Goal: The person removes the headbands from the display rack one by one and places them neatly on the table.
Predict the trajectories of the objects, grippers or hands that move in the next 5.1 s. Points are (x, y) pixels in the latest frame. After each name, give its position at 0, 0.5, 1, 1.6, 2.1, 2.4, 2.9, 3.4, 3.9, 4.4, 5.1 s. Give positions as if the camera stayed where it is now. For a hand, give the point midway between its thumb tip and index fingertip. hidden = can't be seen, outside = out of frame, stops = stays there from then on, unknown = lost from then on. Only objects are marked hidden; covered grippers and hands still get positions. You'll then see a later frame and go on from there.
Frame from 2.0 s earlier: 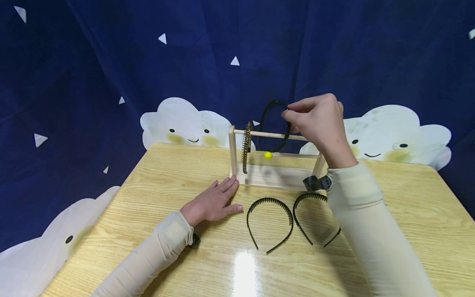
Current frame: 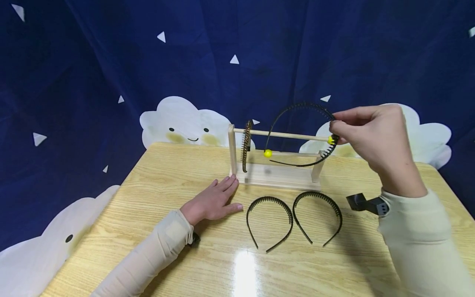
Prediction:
black toothed headband: hidden (321, 155) (341, 171) (353, 182) (361, 189) (365, 193) (370, 197) (371, 202) (370, 206) (368, 209) (368, 210)

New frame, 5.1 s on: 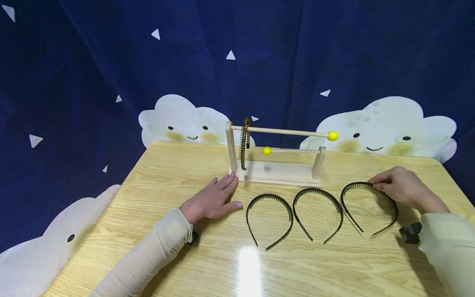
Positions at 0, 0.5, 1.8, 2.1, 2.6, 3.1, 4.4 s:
right hand: (372, 184) (372, 184) (373, 186) (372, 185) (376, 174) (370, 165) (340, 150)

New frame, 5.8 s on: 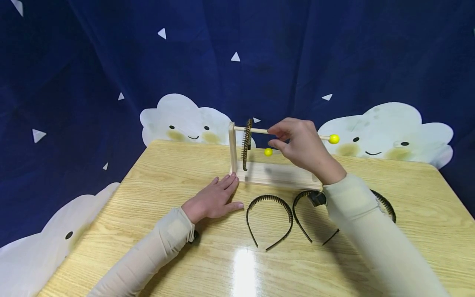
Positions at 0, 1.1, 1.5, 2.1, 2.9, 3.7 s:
gold-brown patterned headband: (247, 144) (246, 146) (247, 145) (246, 144) (249, 139) (260, 125)
right hand: (270, 139) (250, 129) (249, 129) (248, 129) (258, 117) (274, 101)

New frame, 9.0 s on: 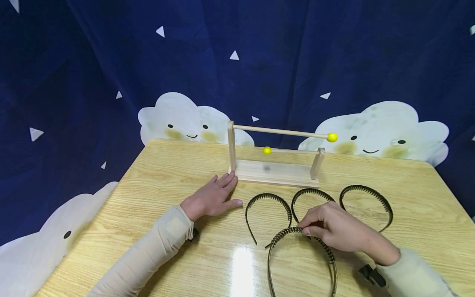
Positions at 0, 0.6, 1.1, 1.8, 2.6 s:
right hand: (301, 231) (299, 242) stops

